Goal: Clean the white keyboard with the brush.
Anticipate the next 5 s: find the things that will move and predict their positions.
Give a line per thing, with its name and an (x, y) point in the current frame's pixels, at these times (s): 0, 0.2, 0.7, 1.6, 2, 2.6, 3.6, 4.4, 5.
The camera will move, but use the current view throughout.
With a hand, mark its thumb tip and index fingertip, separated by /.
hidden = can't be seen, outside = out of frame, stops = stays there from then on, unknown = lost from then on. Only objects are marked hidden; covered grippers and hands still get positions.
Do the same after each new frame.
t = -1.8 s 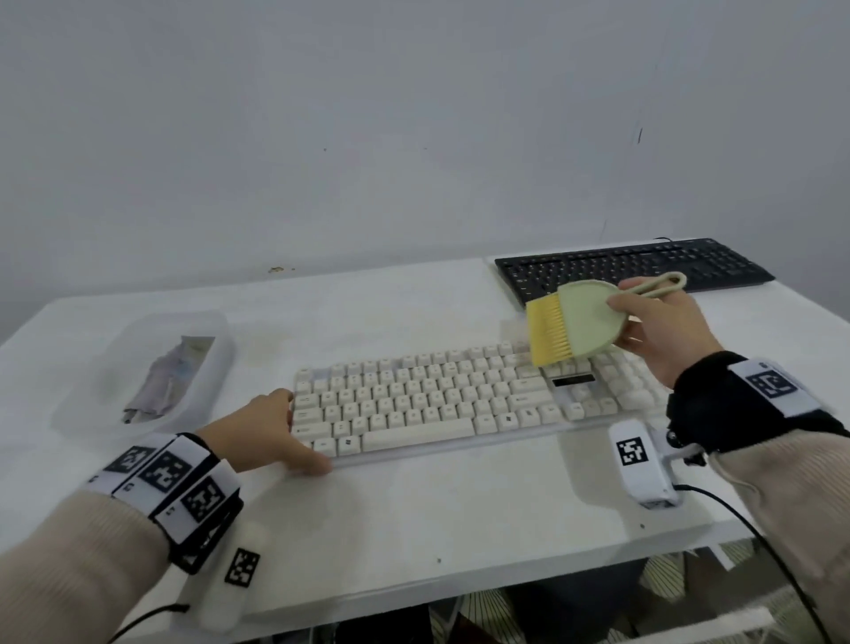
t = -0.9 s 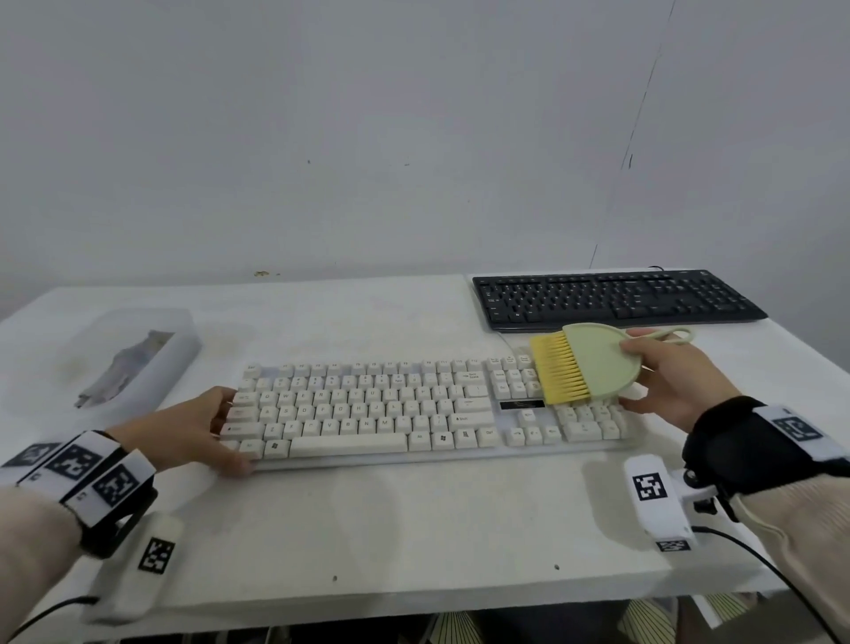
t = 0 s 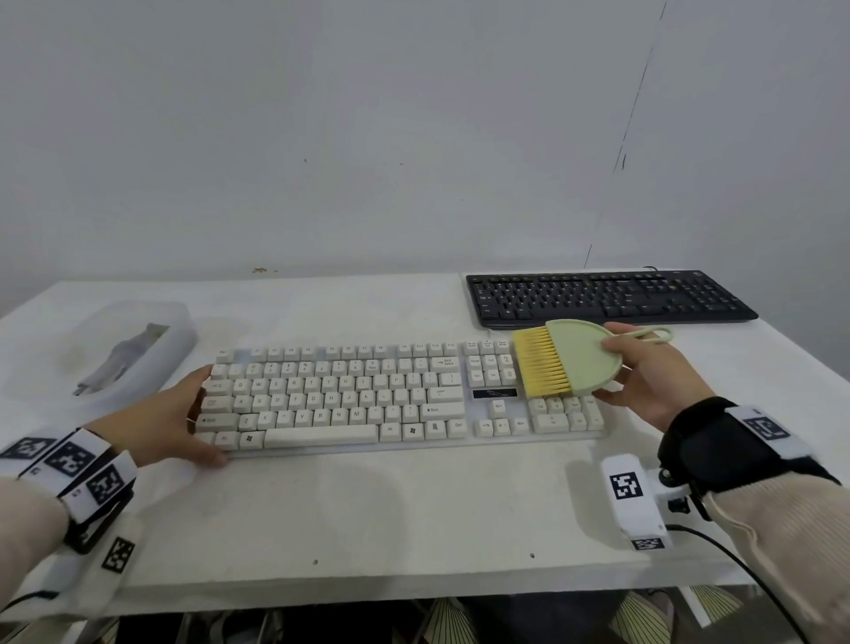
green hand brush with yellow bristles: (571, 356) (565, 355) (562, 362) (639, 331) (619, 347) (640, 386) (605, 372) (601, 376) (575, 357)
white keyboard: (400, 394) (394, 394) (389, 393) (384, 392) stops
left hand: (226, 475)/(241, 375) (219, 477)/(239, 375) (219, 470)/(242, 371) (209, 484)/(235, 371) (208, 487)/(236, 377) (217, 473)/(234, 374) stops
right hand: (601, 344)/(600, 327) (593, 346)/(592, 327) (593, 348)/(588, 342) (670, 314)/(677, 296) (645, 330)/(637, 301) (659, 357)/(641, 334) (625, 343)/(605, 322) (618, 352)/(599, 327) (595, 333)/(572, 303)

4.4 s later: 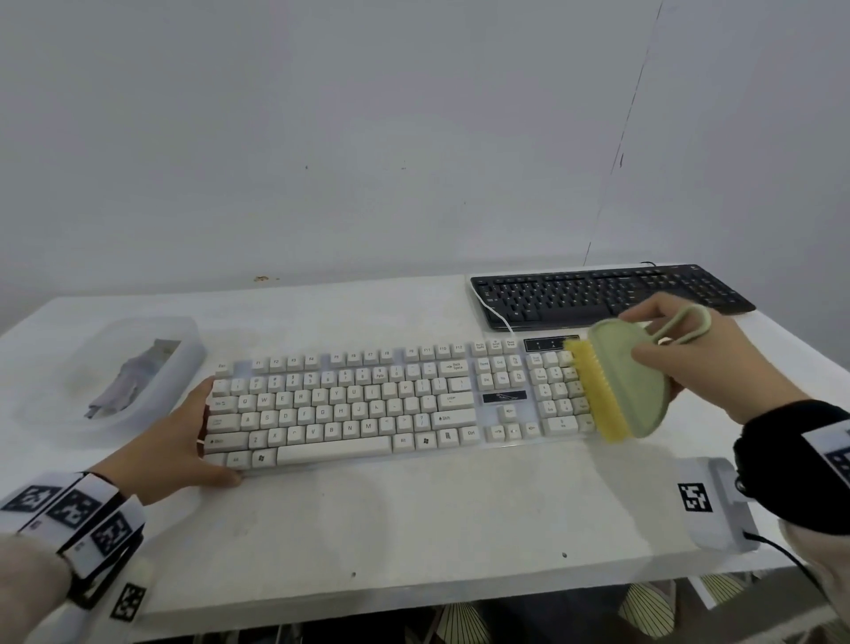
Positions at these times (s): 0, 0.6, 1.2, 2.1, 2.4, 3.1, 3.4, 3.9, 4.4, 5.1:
green hand brush with yellow bristles: (622, 378) (596, 360) (611, 404) (587, 397) (577, 361) (588, 385) (558, 360) (559, 362) (554, 361) (551, 402)
right hand: (637, 354)/(618, 331) (614, 336)/(591, 308) (620, 367)/(595, 343) (600, 369)/(577, 342) (593, 342)/(573, 315) (601, 353)/(575, 325) (571, 335)/(549, 307) (573, 338)/(555, 303) (571, 345)/(551, 312) (559, 373)/(538, 348)

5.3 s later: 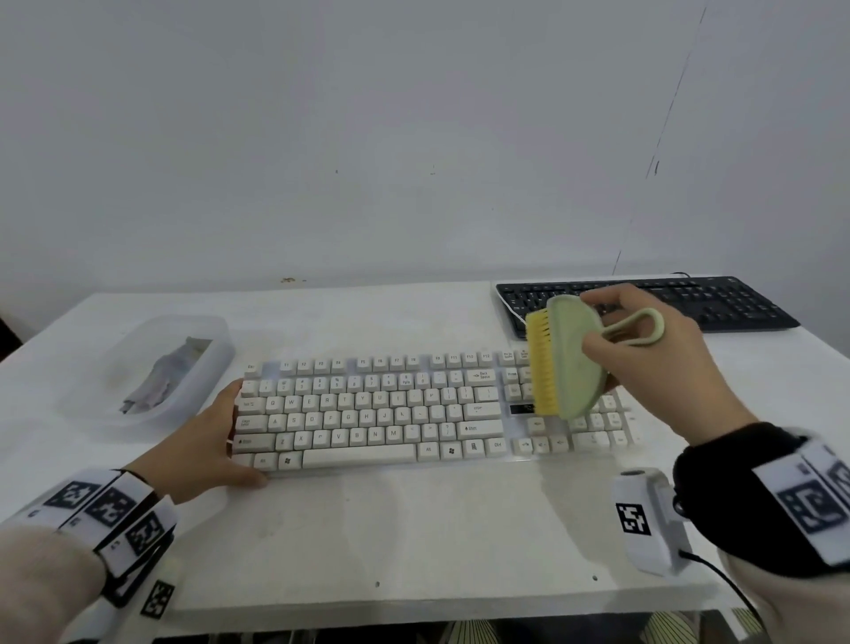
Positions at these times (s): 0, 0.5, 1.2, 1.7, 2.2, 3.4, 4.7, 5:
green hand brush with yellow bristles: (568, 356) (573, 375) (558, 411) (558, 397) (553, 391) (543, 421) (506, 410) (509, 381)
right hand: (590, 341)/(573, 307) (594, 361)/(576, 328) (569, 380)/(548, 354) (569, 362)/(550, 338) (569, 361)/(551, 335) (545, 378)/(525, 357) (520, 387)/(500, 362) (525, 351)/(509, 321)

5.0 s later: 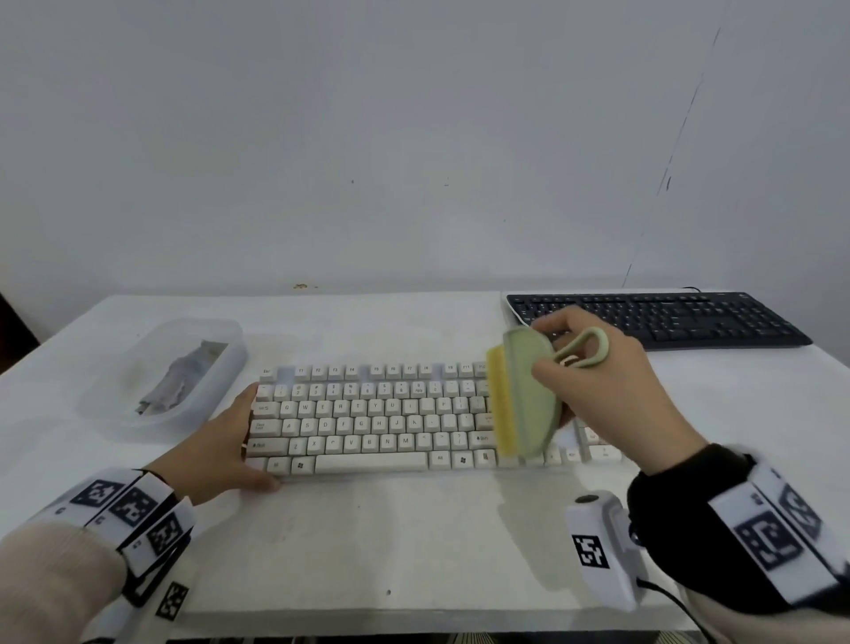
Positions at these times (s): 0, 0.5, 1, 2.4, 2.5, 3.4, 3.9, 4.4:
green hand brush with yellow bristles: (525, 392) (510, 412) (501, 394) (485, 408) (490, 445) (461, 404) (463, 432) (435, 386)
right hand: (541, 362)/(525, 332) (523, 375)/(509, 352) (518, 368)/(505, 344) (499, 383)/(485, 358) (495, 413)/(481, 389) (477, 376)/(460, 350) (476, 405)/(464, 385) (447, 361)/(434, 335)

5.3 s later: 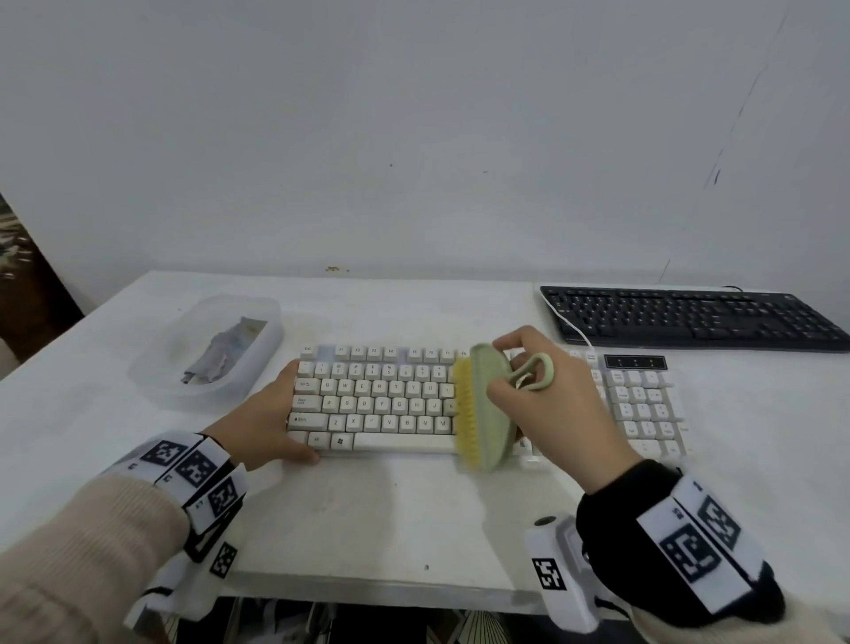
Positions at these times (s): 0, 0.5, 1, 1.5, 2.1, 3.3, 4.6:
green hand brush with yellow bristles: (486, 405) (458, 371) (464, 388) (466, 415) (449, 357) (447, 440) (417, 391)
right hand: (499, 382)/(487, 357) (475, 351)/(464, 320) (479, 363)/(469, 339) (483, 387)/(473, 365) (466, 336)/(458, 305) (458, 407)/(444, 383) (428, 367)/(416, 345)

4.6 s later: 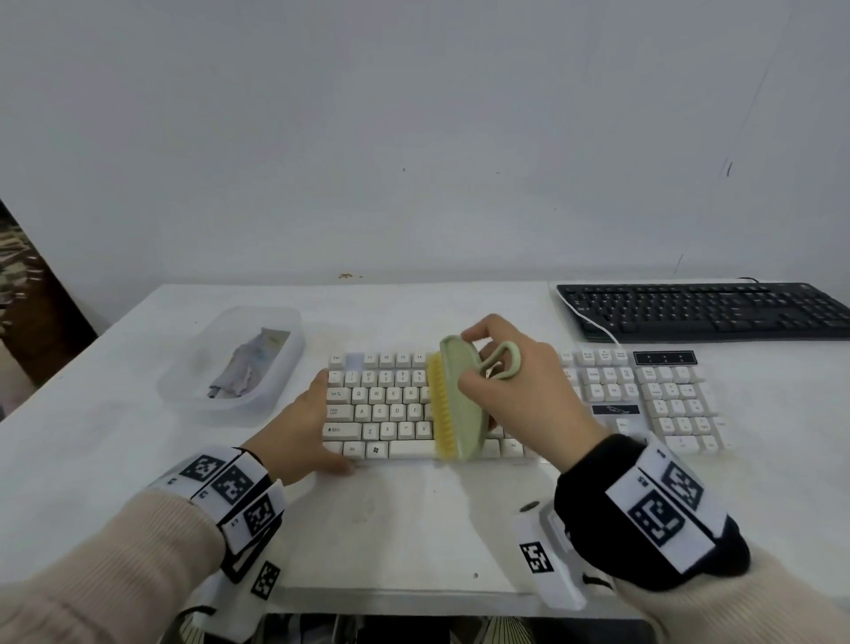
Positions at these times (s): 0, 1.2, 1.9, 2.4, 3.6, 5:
green hand brush with yellow bristles: (458, 397) (434, 401) (437, 454) (413, 379) (412, 437) (391, 374)
right hand: (468, 372)/(456, 351) (446, 376)/(433, 354) (442, 438)/(435, 404) (419, 366)/(416, 336) (410, 414)/(407, 381) (397, 361)/(392, 326)

